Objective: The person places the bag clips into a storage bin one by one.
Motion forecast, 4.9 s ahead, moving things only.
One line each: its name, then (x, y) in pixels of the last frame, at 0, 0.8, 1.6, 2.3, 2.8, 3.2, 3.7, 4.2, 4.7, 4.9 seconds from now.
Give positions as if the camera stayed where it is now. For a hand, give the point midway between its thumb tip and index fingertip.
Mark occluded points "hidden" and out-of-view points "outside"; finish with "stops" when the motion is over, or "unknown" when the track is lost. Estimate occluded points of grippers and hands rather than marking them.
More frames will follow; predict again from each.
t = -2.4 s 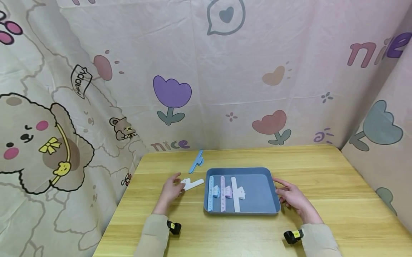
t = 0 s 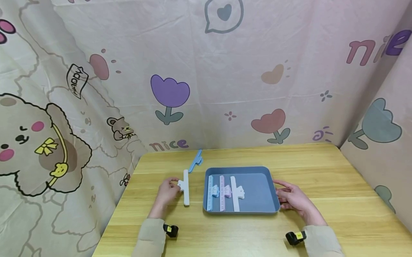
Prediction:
white bag clip: (185, 187) (196, 176) (232, 178) (250, 186) (258, 191) stops
left hand: (174, 185) (184, 177) (223, 177) (243, 185) (252, 190) (250, 188) (221, 174) (198, 166) (192, 170) (191, 171)

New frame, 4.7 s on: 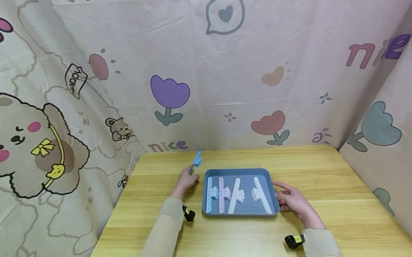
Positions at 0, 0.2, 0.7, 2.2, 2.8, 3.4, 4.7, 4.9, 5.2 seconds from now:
blue bag clip: (196, 162) (195, 163) (190, 167) (192, 169) (193, 170) (188, 174) (186, 170) (190, 167) (197, 164)
left hand: (191, 171) (191, 173) (182, 178) (188, 176) (189, 175) (181, 178) (175, 171) (178, 168) (186, 165)

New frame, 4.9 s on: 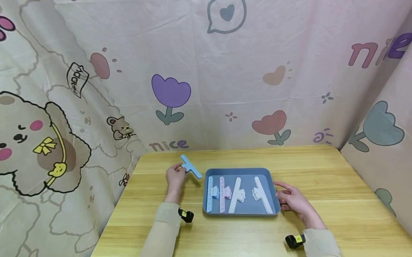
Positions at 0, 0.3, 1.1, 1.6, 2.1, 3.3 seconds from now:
blue bag clip: (191, 166) (199, 164) (222, 169) (233, 172) (242, 177) hidden
left hand: (179, 167) (187, 164) (211, 168) (223, 171) (233, 174) unknown

